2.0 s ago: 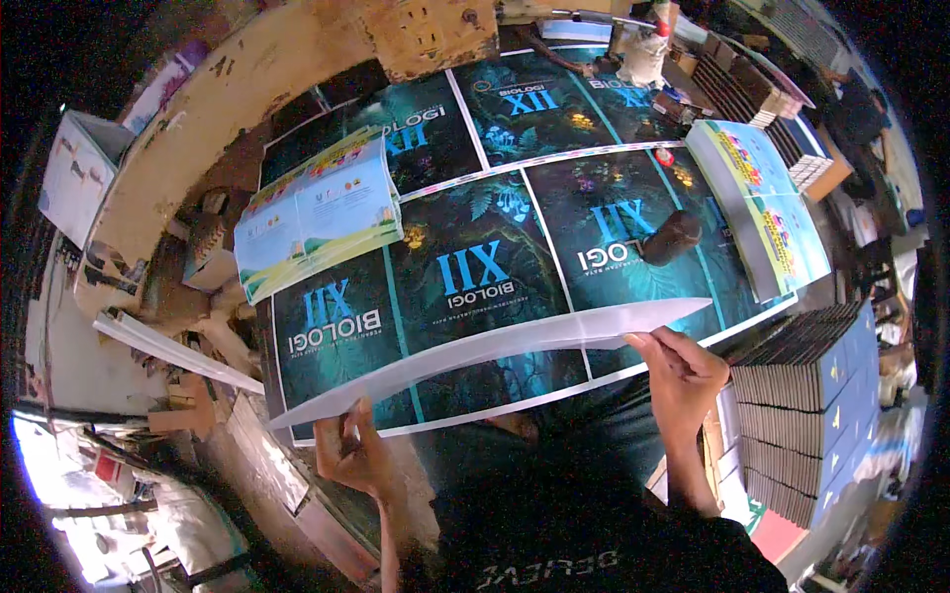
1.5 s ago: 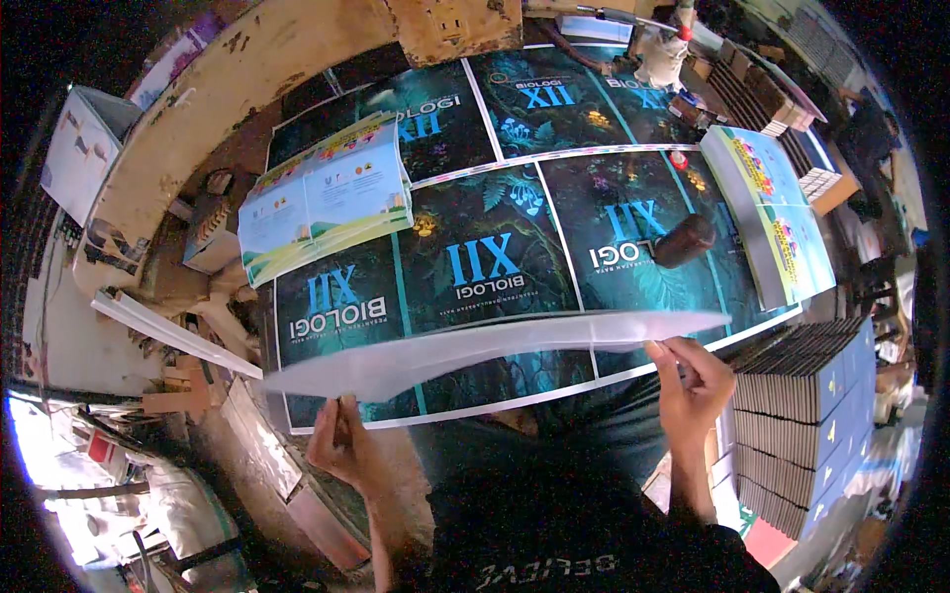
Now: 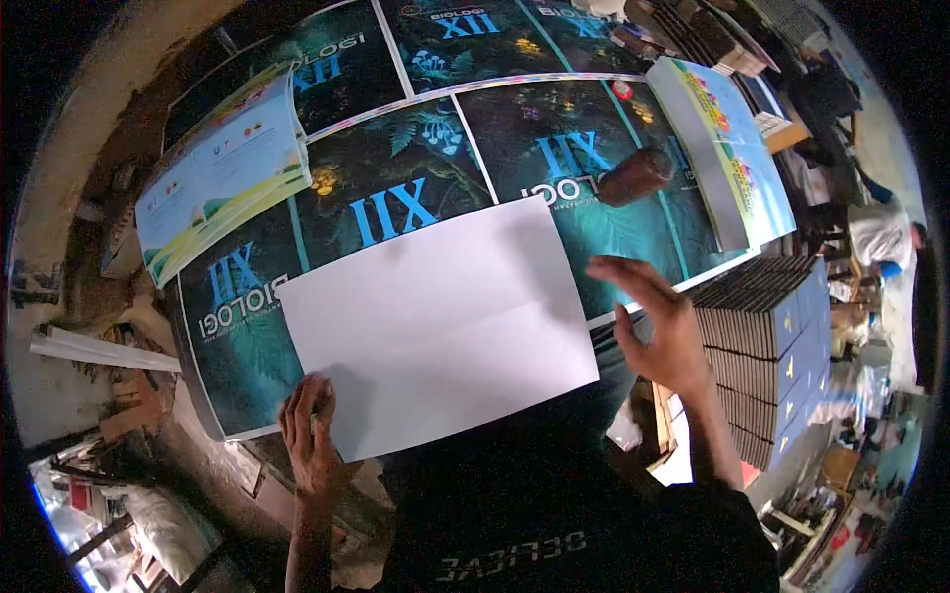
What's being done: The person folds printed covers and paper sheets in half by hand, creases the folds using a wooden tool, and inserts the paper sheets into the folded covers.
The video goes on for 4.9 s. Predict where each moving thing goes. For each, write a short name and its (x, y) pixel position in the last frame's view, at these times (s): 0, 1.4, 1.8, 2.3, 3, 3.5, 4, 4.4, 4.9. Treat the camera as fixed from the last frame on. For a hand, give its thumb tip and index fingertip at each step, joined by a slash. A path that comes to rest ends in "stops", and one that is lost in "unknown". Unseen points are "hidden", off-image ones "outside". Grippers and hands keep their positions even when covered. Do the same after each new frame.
dark wooden creasing tool: (634, 176) (634, 176) (634, 176) (634, 176) (634, 176) (627, 165) (477, 298) (449, 313) (498, 298)
bundle of light blue printed covers: (442, 326) (454, 329) (434, 307) (425, 275) (443, 265) (434, 266) (423, 277) (425, 276) (405, 283)
left hand: (333, 420)/(334, 393) (320, 396)/(304, 374) (327, 371)/(292, 339) (338, 344)/(277, 292) (421, 236)/(396, 175) (412, 227)/(386, 174) (408, 226)/(378, 177) (420, 229)/(386, 171) (462, 229)/(439, 162)
right hand: (621, 315)/(599, 267) (571, 337)/(566, 297) (552, 311)/(570, 274) (522, 294)/(564, 198) (516, 289)/(549, 217) (617, 121)/(625, 136) (500, 182)/(537, 345) (420, 271)/(412, 258) (457, 241)/(499, 308)

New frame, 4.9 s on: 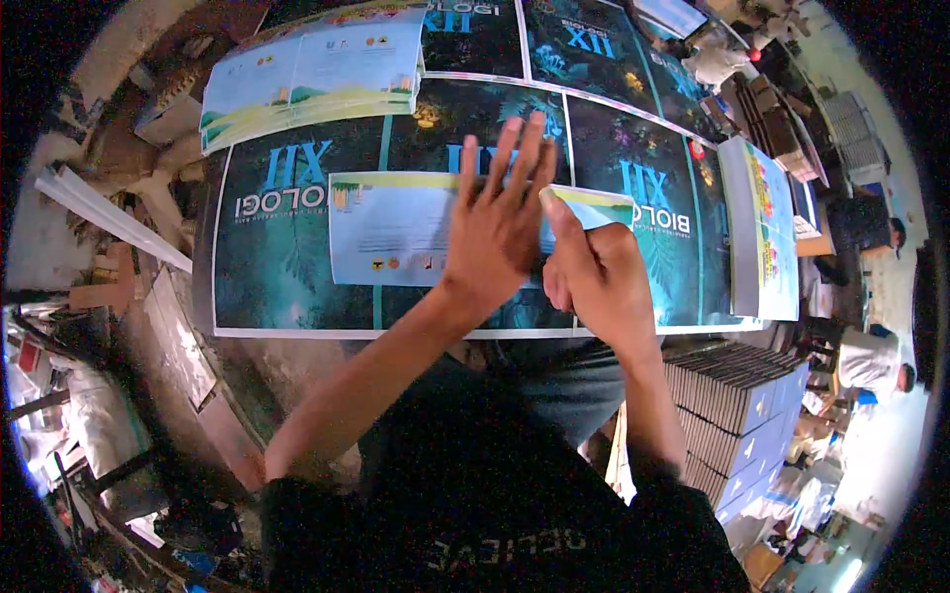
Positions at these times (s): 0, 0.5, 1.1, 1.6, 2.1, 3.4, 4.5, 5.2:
dark wooden creasing tool: (561, 273) (619, 276) (672, 268) (628, 275) hidden (424, 244) (337, 271) (406, 263)
bundle of light blue printed covers: (468, 234) (481, 234) (480, 235) (484, 231) (430, 219) (399, 216) (462, 214) (483, 219)
left hand: (537, 207)/(544, 141) (561, 200)/(556, 142) (589, 208)/(588, 156) (596, 222)/(603, 159) (615, 222)/(616, 164) (482, 215)/(469, 136) (508, 191)/(469, 135) (490, 187)/(469, 145)
right hand: (552, 209)/(559, 282) (646, 218)/(622, 284) (700, 217)/(672, 299) (645, 226)/(644, 300) (405, 256)/(417, 242) (413, 216)/(431, 157) (308, 196)/(352, 211) (437, 165)/(452, 276)

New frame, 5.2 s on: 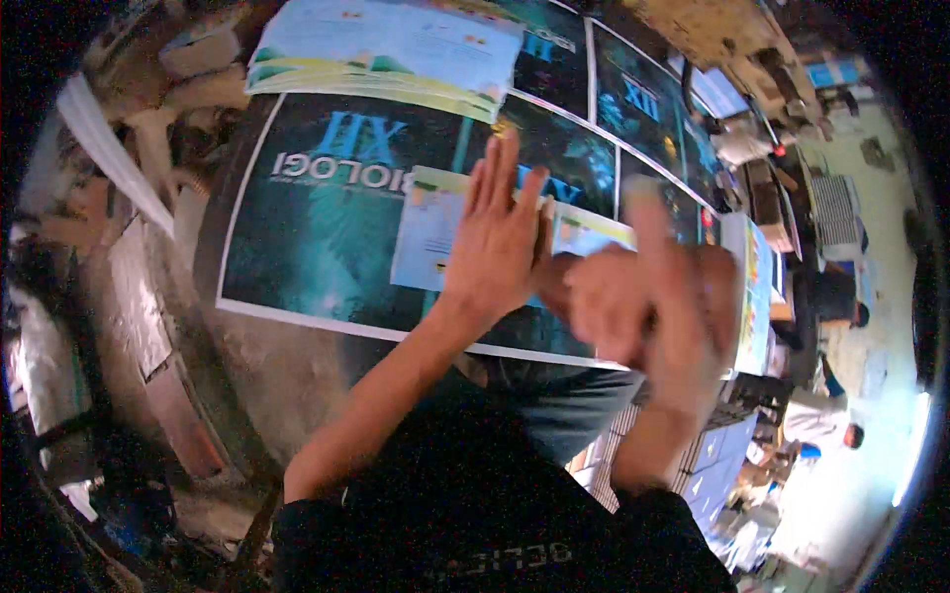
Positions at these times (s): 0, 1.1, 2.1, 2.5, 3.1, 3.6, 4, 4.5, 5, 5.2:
dark wooden creasing tool: (567, 285) (696, 302) (706, 300) stops
bundle of light blue printed covers: (534, 245) (578, 261) (597, 264) (614, 259) (569, 262) (574, 269) (599, 330) (626, 323) (625, 295) (625, 292)
single white-backed cover sheet: hidden hidden hidden hidden (615, 370) (593, 416) stops
left hand: (549, 217)/(537, 172) (551, 232)/(554, 179) (520, 256)/(536, 203) (511, 261)/(531, 212) (416, 295)/(381, 200) (396, 292)/(387, 271) (332, 330)/(321, 306) (328, 313)/(293, 250) (312, 287)/(258, 167) (323, 296)/(287, 184)
right hand: (642, 214)/(589, 303) (719, 260)/(690, 291) (623, 286)/(647, 250) (617, 322)/(653, 277) (613, 334)/(647, 302) (614, 345)/(639, 341) (661, 363)/(673, 369) (679, 370)/(691, 369) (679, 387)/(710, 358) (688, 383)/(704, 329)

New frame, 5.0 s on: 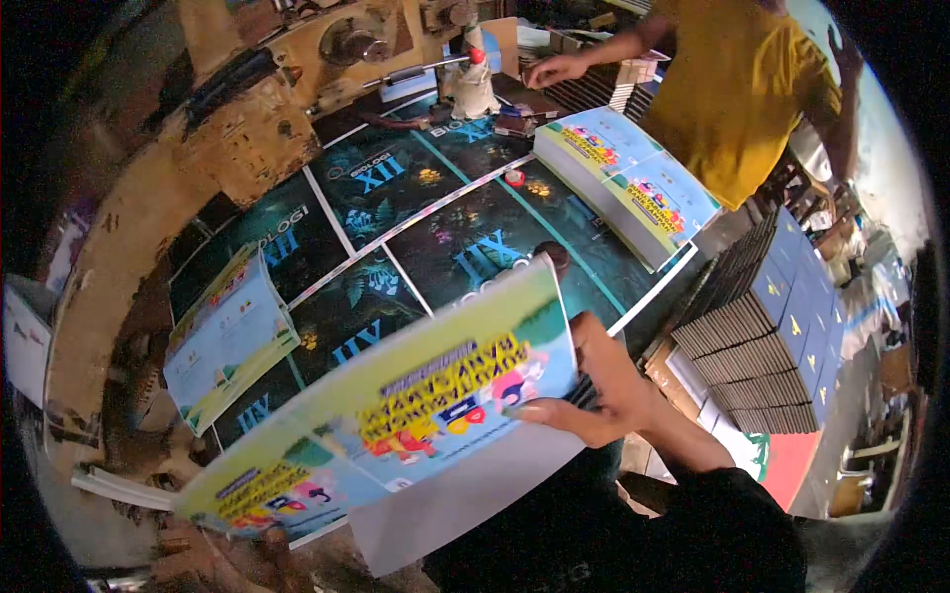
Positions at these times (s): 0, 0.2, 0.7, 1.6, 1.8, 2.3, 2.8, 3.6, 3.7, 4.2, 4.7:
bundle of light blue printed covers: (378, 423) (376, 421) (409, 406) (372, 394) (276, 330) (225, 336) stops
single white-backed cover sheet: (460, 511) (460, 511) (460, 511) (460, 511) (419, 456) (441, 451) (449, 434) (429, 410) (428, 409) (424, 409) (419, 413)
left hand: (286, 524)/(218, 494) (292, 525)/(236, 490) (341, 453)/(315, 438) (291, 444)/(273, 422) (188, 418)/(178, 403) (173, 366)/(152, 359) (437, 450)/(409, 394) (440, 432)/(401, 372) (440, 431)/(402, 371) (435, 429)/(402, 373) (432, 427)/(400, 374)
right hand: (523, 416)/(535, 359) (516, 414)/(512, 337) (466, 367)/(466, 329) (471, 340)/(474, 321) (488, 321)/(477, 333) (479, 354)/(475, 362) (493, 363)/(488, 360) (630, 209)/(638, 203) (631, 208)/(638, 201) stops

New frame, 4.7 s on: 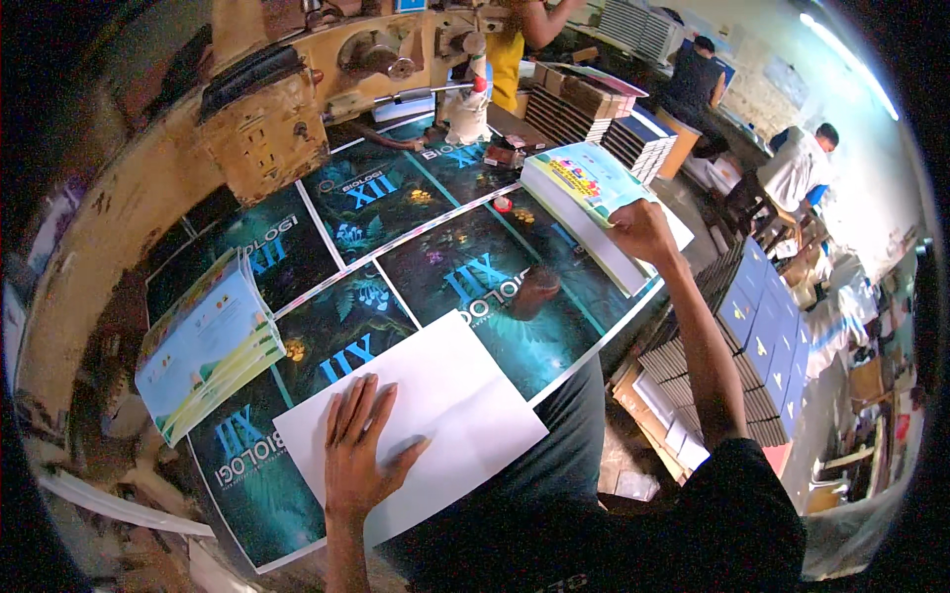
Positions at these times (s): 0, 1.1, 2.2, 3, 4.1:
single white-backed cover sheet: (413, 425) (424, 315) (363, 405) hidden (408, 432)
bundle of light blue printed covers: (604, 197) hidden (369, 410) (398, 435) (408, 431)
left hand: (419, 441)/(390, 388) (305, 468)/(287, 450) (280, 481)/(225, 466) (308, 502)/(295, 492) (314, 499)/(305, 504)
right hand: (613, 232)/(615, 231) (492, 429)/(510, 415) (497, 369)/(494, 361) (496, 399)/(499, 373) (499, 392)/(505, 389)

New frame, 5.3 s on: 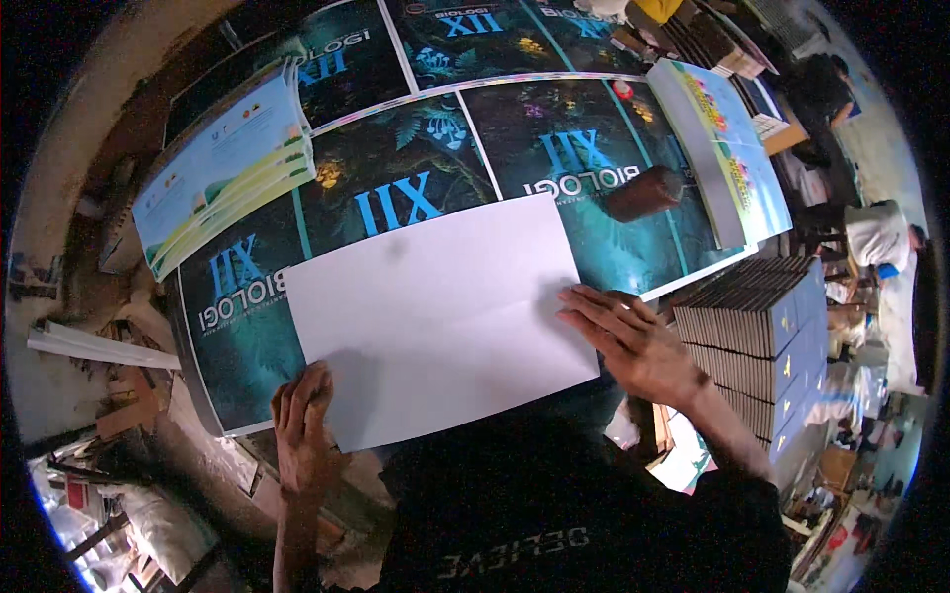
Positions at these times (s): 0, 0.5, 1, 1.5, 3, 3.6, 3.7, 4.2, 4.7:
dark wooden creasing tool: (643, 193) (643, 193) (643, 193) (643, 193) (638, 184) (472, 314) (436, 326) (451, 320) (485, 296)
single white-backed cover sheet: (442, 320) (447, 321) (448, 321) (428, 275) hidden hidden hidden hidden hidden
bundle of light blue printed covers: (442, 320) (447, 321) (448, 321) (451, 309) (437, 261) (427, 265) (430, 260) (434, 260) (419, 266)
left hand: (333, 420)/(328, 379) (339, 419)/(316, 369) (326, 386)/(299, 357) (329, 368)/(296, 353) (423, 205)/(398, 164) (383, 208)/(367, 166) (390, 204)/(374, 164) (436, 207)/(404, 168) (483, 210)/(455, 161)
right hand: (614, 340)/(573, 310) (601, 337)/(566, 305) (582, 335)/(564, 292) (534, 307)/(563, 256) (618, 148)/(631, 178) (532, 272)/(533, 300) (461, 295)/(475, 298) (493, 224)/(465, 269) (492, 219)/(507, 278)

